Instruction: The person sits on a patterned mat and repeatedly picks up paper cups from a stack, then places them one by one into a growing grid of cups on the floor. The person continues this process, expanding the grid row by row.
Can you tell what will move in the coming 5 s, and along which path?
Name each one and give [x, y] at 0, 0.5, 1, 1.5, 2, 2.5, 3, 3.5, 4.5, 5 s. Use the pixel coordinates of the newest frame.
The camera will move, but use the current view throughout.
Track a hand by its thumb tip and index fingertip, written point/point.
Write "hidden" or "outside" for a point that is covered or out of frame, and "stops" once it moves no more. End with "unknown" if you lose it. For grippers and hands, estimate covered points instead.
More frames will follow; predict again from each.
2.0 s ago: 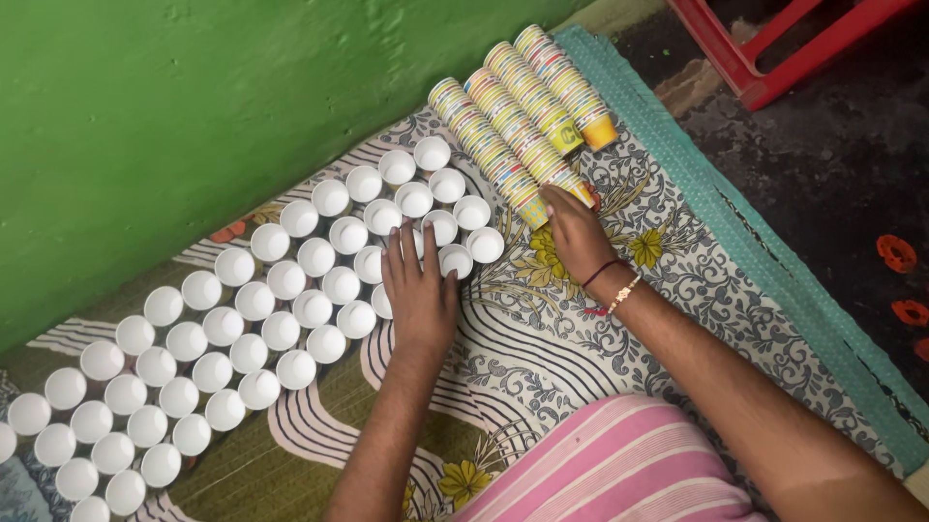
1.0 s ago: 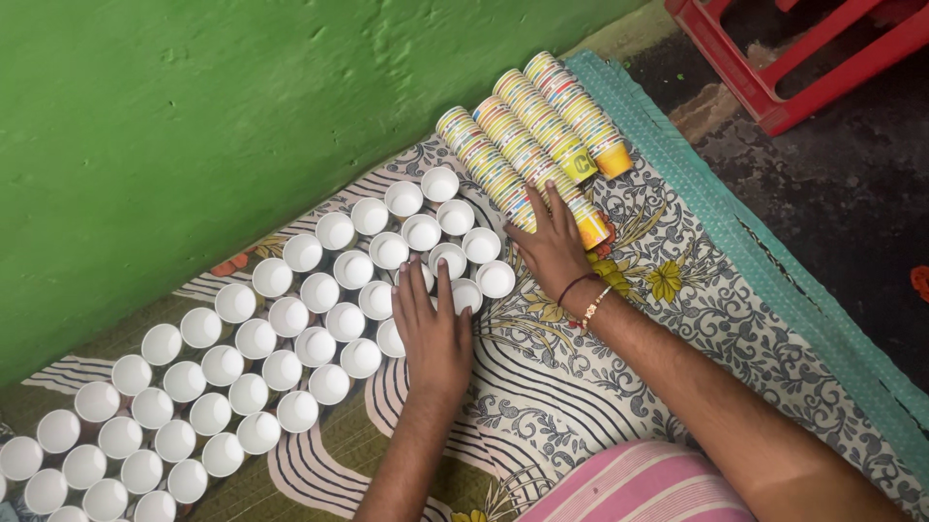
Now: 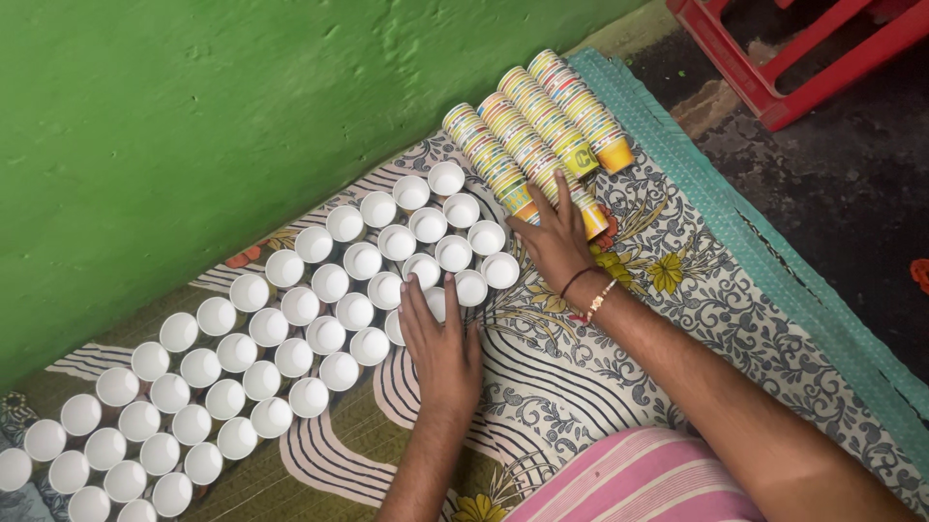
short stack of patterned paper cups: [531, 219] [536, 235] [550, 260] [445, 335] [394, 421] [336, 483] [333, 477] [328, 479] [323, 408] [317, 454]
paper cup with white inside: hidden hidden hidden hidden hidden hidden hidden hidden [285, 424] [290, 466]
left hand: [475, 327]/[448, 275] [473, 335]/[446, 285] [464, 344]/[433, 292] [443, 398]/[386, 354] [426, 480]/[345, 432] [355, 508]/[274, 470] [333, 521]/[249, 487] outside/[250, 487] [287, 501]/[240, 458] [308, 464]/[289, 421]
right hand: [520, 238]/[509, 227] [534, 263]/[518, 239] [529, 284]/[529, 242] [428, 365]/[417, 314] [381, 452]/[358, 404] [349, 481]/[326, 454] [310, 472]/[324, 417] [305, 461]/[301, 439] [291, 455]/[288, 383] [318, 497]/[269, 452]

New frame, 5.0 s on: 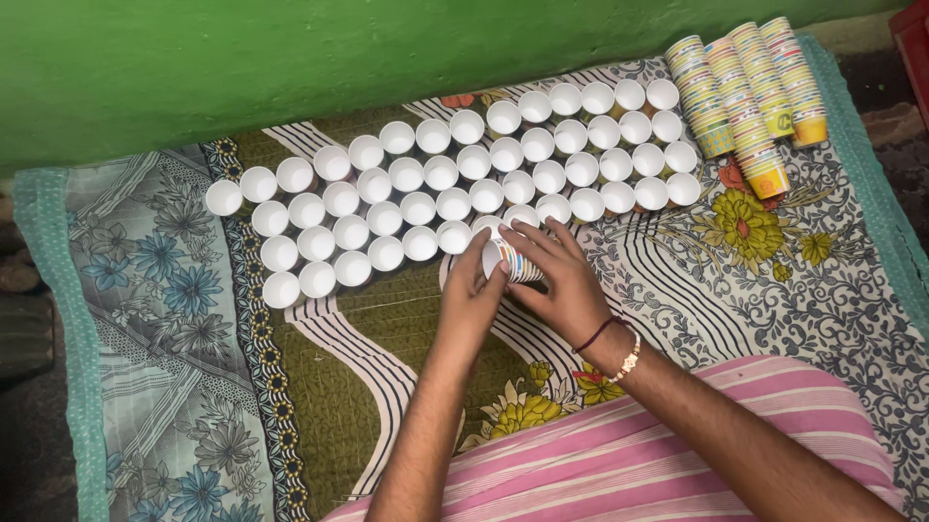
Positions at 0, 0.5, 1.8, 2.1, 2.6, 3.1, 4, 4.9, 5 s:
short stack of patterned paper cups: [514, 261] [518, 259] [546, 221] [529, 205] [517, 208] stops
paper cup with white inside: [493, 260] [488, 257] [271, 260] [224, 267] [222, 248] [214, 244] [209, 253] [216, 235] [213, 240]
left hand: [506, 265]/[489, 230] [499, 264]/[480, 231] [282, 269]/[242, 236] [241, 275]/[201, 247] [241, 252]/[202, 227] [234, 245]/[192, 222] [218, 269]/[186, 251] [241, 270]/[211, 240] [272, 249]/[243, 223]
right hand: [512, 291]/[502, 232] [509, 289]/[505, 229] [534, 247]/[537, 186] [520, 233]/[517, 175] [509, 237]/[506, 177] [509, 234]/[506, 175] [510, 232]/[507, 173] [511, 235]/[512, 174] [510, 240]/[511, 179]

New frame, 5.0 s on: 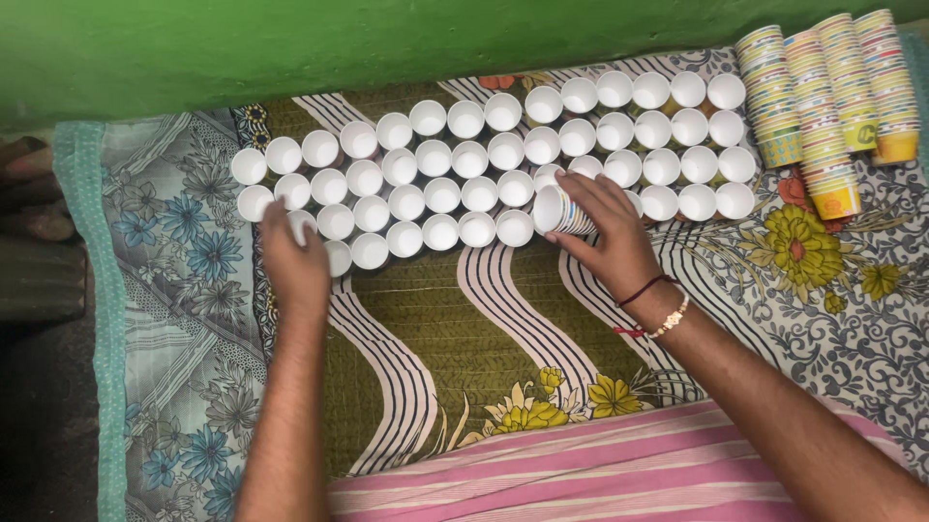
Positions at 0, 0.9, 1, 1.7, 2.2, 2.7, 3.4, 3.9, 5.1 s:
short stack of patterned paper cups: [562, 212] [547, 286] [544, 290] [545, 294] [564, 269] [591, 243] [504, 231] [476, 236] [492, 237]
green and orange paper cup: hidden [531, 282] [527, 286] [525, 288] [508, 265] [393, 237] [248, 260] stops
left hand: [305, 224]/[279, 195] [524, 298]/[496, 251] [530, 299]/[502, 252] [534, 304]/[517, 252] [509, 285]/[487, 238] [406, 256]/[367, 216] [260, 275]/[221, 242] [255, 266]/[226, 235] [247, 299]/[232, 259]
right hand: [549, 240]/[558, 176] [536, 313]/[539, 254] [537, 316]/[534, 257] [539, 320]/[531, 261] [549, 299]/[555, 236] [572, 268]/[586, 205] [492, 261]/[492, 196] [467, 267]/[460, 203] [483, 269]/[479, 203]

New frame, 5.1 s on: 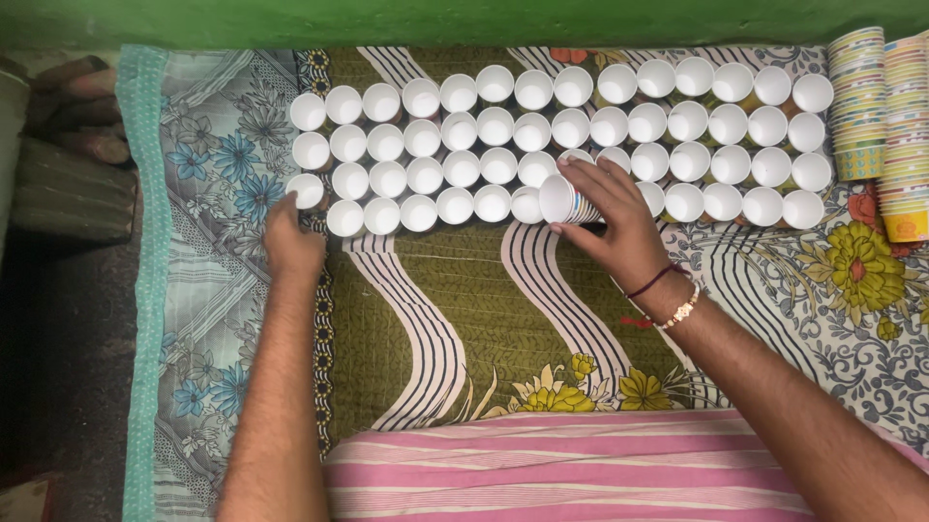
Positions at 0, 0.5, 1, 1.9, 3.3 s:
short stack of patterned paper cups: [568, 200] [571, 202] [579, 204] [592, 236] [606, 242]
green and orange paper cup: [305, 191] [315, 189] [327, 181] stops
yellow paper cup: hidden hidden [566, 200] [580, 232] [566, 231]
left hand: [304, 234]/[294, 193] [318, 233]/[301, 187] [474, 209]/[464, 174] [564, 246]/[546, 200] [566, 243]/[554, 200]
right hand: [552, 233]/[561, 163] [554, 234]/[564, 165] [561, 234]/[575, 163] [578, 263]/[590, 201] [582, 261]/[593, 205]

